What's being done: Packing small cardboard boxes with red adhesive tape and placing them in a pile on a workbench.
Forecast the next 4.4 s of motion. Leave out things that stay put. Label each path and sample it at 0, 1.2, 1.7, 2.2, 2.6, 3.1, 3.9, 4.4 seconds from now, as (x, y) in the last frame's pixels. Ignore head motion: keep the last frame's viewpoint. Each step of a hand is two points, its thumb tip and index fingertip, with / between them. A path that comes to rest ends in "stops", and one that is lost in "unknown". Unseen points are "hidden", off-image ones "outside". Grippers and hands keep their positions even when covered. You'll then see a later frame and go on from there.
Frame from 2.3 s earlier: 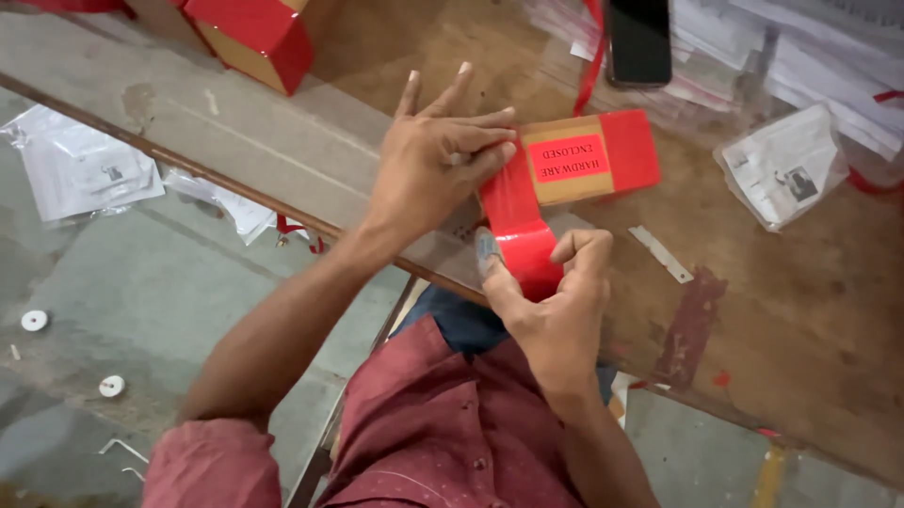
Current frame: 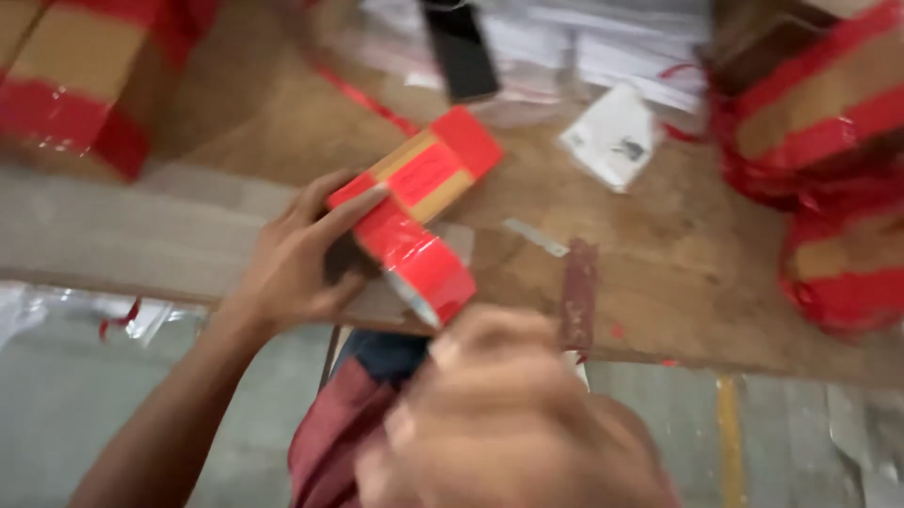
red tape roll: (431, 282) (349, 129) (361, 171) (418, 285) (424, 304) (402, 298) (403, 306) (396, 284)
red-taped cardboard box: (417, 176) (419, 175) (419, 202) (419, 193) (420, 186) (393, 182) stops
metal cutter blade: (535, 237) (535, 237) (535, 237) (535, 237) (535, 237) (511, 242) (536, 245) (560, 247)
left hand: (363, 272)/(382, 192) (355, 217)/(340, 171) (379, 253)/(346, 167) (384, 263)/(362, 180) (380, 268)/(398, 219) (348, 261)/(381, 238) (354, 303)/(365, 275) (408, 312)/(333, 229)
right hand: (465, 495)/(483, 472) (448, 134)/(443, 120) (338, 170)/(328, 90) (425, 300)/(407, 294) (418, 322)/(407, 315) (519, 292)/(527, 243) (514, 330)/(512, 320) (539, 232)/(530, 217)

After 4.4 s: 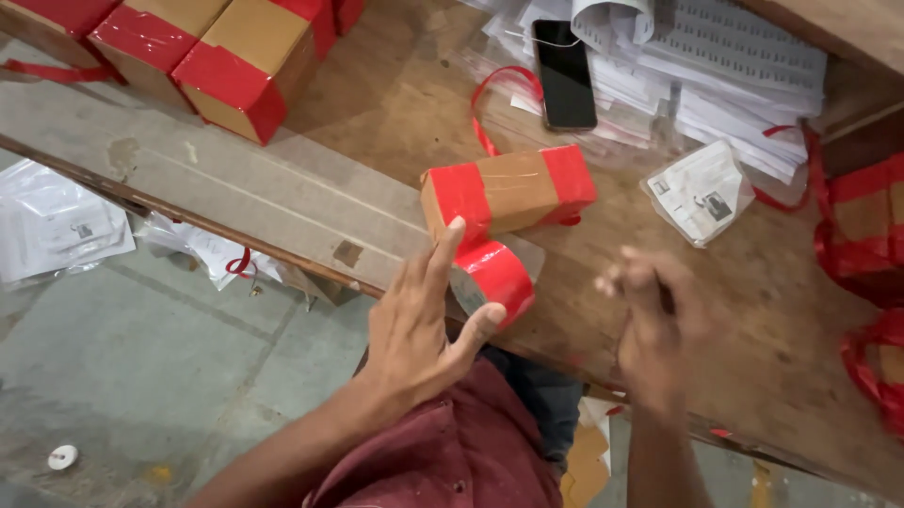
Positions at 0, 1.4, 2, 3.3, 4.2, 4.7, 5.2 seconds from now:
red tape roll: (493, 284) (484, 311) (483, 319) (475, 339) (457, 309) (447, 280) (446, 268)
red-taped cardboard box: (508, 192) (493, 204) (488, 200) (469, 156) outside outside outside
metal cutter blade: (653, 286) (471, 238) (484, 238) hidden hidden hidden hidden
left hand: (497, 311)/(451, 223) (459, 266)/(464, 206) (455, 274)/(459, 204) (450, 290)/(475, 249) (433, 280)/(453, 239) (446, 280)/(454, 250) (440, 268)/(448, 244)
right hand: (636, 267)/(628, 252) (504, 241)/(482, 224) (515, 242)/(492, 220) (503, 224)/(516, 147) unknown

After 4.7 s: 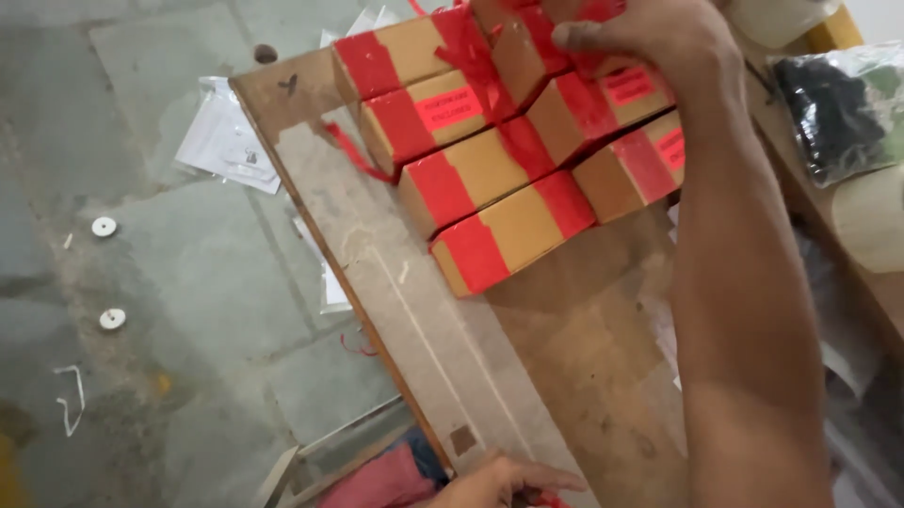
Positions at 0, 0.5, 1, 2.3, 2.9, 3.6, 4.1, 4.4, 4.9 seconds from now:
red tape roll: (545, 501) (551, 479) (562, 496) outside outside outside outside outside outside
red-taped cardboard box: (596, 20) outside outside hidden hidden hidden hidden hidden hidden
left hand: outside/(575, 492) (549, 487)/(570, 471) (550, 488)/(578, 466) outside outside outside outside outside outside
right hand: (568, 42)/(601, 1) (592, 63)/outside (607, 86)/outside outside outside outside outside outside outside

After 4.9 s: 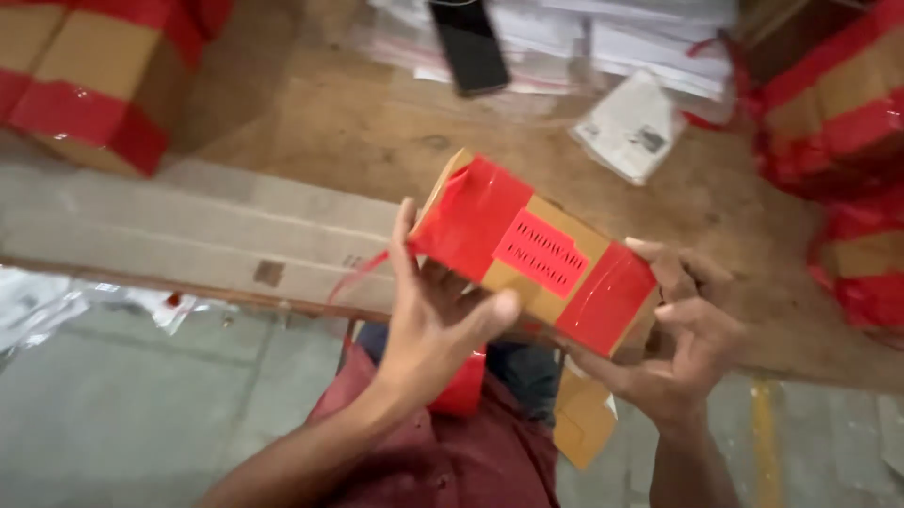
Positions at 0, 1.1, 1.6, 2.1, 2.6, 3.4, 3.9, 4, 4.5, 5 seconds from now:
metal cutter blade: (520, 214) (520, 214) (520, 214) (520, 214) (520, 214) (535, 262) (540, 270) (539, 269) (547, 305) (557, 255)
red-taped cardboard box: (534, 254) (403, 174) (454, 219) (432, 172) (397, 163) (404, 168) (401, 167) (401, 165) (399, 166) (393, 175)
left hand: (508, 302)/(415, 202) (353, 135)/(423, 138) (426, 211)/(483, 197) (321, 216)/(320, 198) (360, 239)/(390, 197) (406, 233)/(424, 193) (412, 221)/(421, 188) (412, 220)/(420, 189) (411, 209)/(415, 189) (415, 210)/(415, 199)
right hand: (559, 330)/(667, 299) (556, 309)/(566, 283) (471, 291)/(505, 183) (465, 217)/(393, 122) (528, 191)/(544, 120) (554, 276)/(555, 260) (555, 282)/(567, 269) (556, 282)/(566, 271) (548, 357)/(554, 303) (574, 268)/(574, 251)

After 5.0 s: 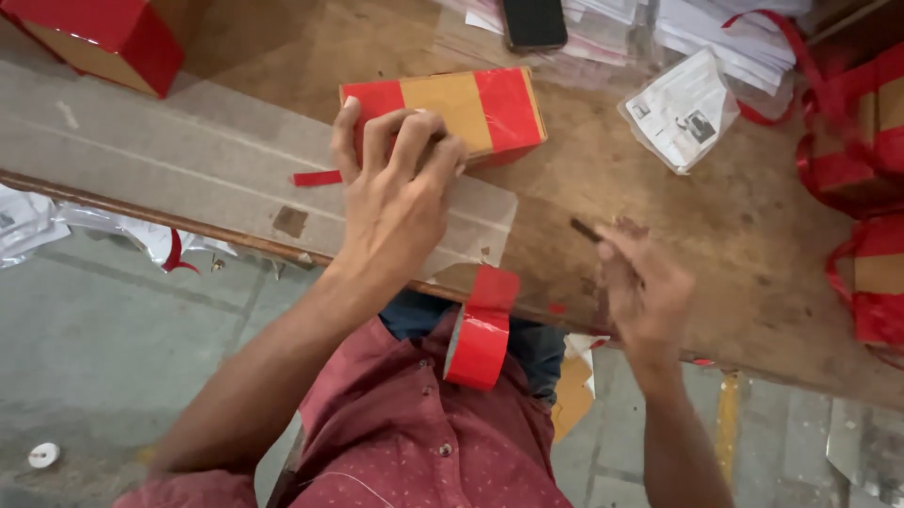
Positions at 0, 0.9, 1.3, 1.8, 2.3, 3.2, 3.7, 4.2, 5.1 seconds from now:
metal cutter blade: (590, 233) (515, 141) (502, 145) (519, 145) (533, 145) (674, 176) (555, 159) (512, 138) (498, 141)
red-taped cardboard box: (442, 120) (434, 123) (432, 124) (429, 122) (433, 123) (440, 127) (454, 143) stops
left hand: (453, 164)/(456, 152) (440, 173)/(450, 157) (438, 174)/(449, 158) (435, 173)/(447, 158) (435, 175)/(449, 162) (449, 130)/(443, 66) (420, 187)/(476, 106) (425, 204)/(458, 110) (429, 177)/(467, 106)
right hand: (606, 248)/(608, 230) (552, 138)/(522, 131) (546, 141)/(511, 132) (513, 165)/(489, 142) (568, 148)/(544, 148) (682, 185)/(684, 172) (570, 172)/(570, 139) (528, 153)/(518, 123) (508, 157)/(497, 137)

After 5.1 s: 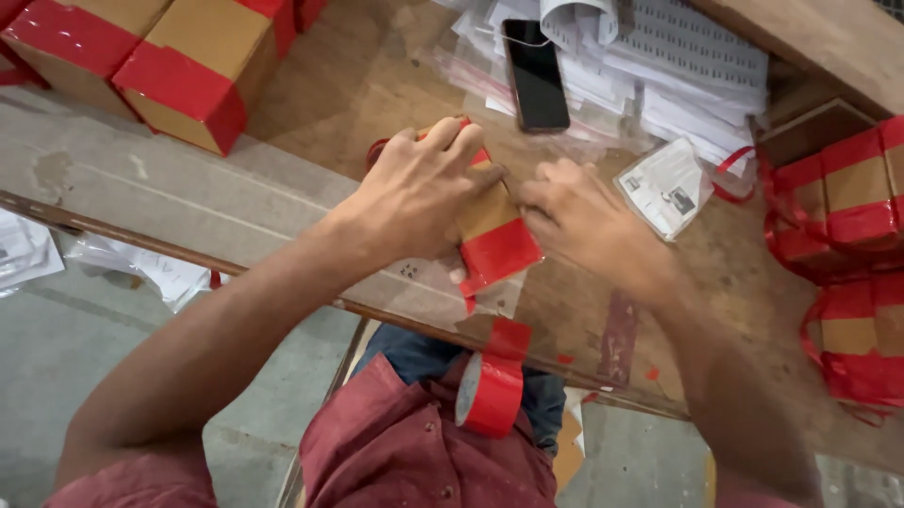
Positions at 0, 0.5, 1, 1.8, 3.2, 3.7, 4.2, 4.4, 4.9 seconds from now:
metal cutter blade: (520, 203) (555, 256) (662, 281) (633, 292) (633, 292) (633, 292) hidden hidden hidden
red-taped cardboard box: (477, 206) (480, 221) (495, 222) (484, 245) stops
left hand: (455, 229)/(496, 172) (455, 273)/(497, 182) (456, 243)/(511, 184) (417, 246)/(531, 205) (417, 284)/(494, 159) (413, 281)/(484, 161) (427, 277)/(495, 142) (425, 283)/(462, 124) (429, 283)/(456, 146)
right hand: (527, 217)/(517, 199) (567, 267)/(548, 250) (663, 295)/(651, 267) (477, 319)/(513, 272) (541, 298)/(502, 220) (518, 297)/(465, 225) (536, 272)/(500, 197) (555, 256)/(508, 191) (567, 239)/(516, 191)

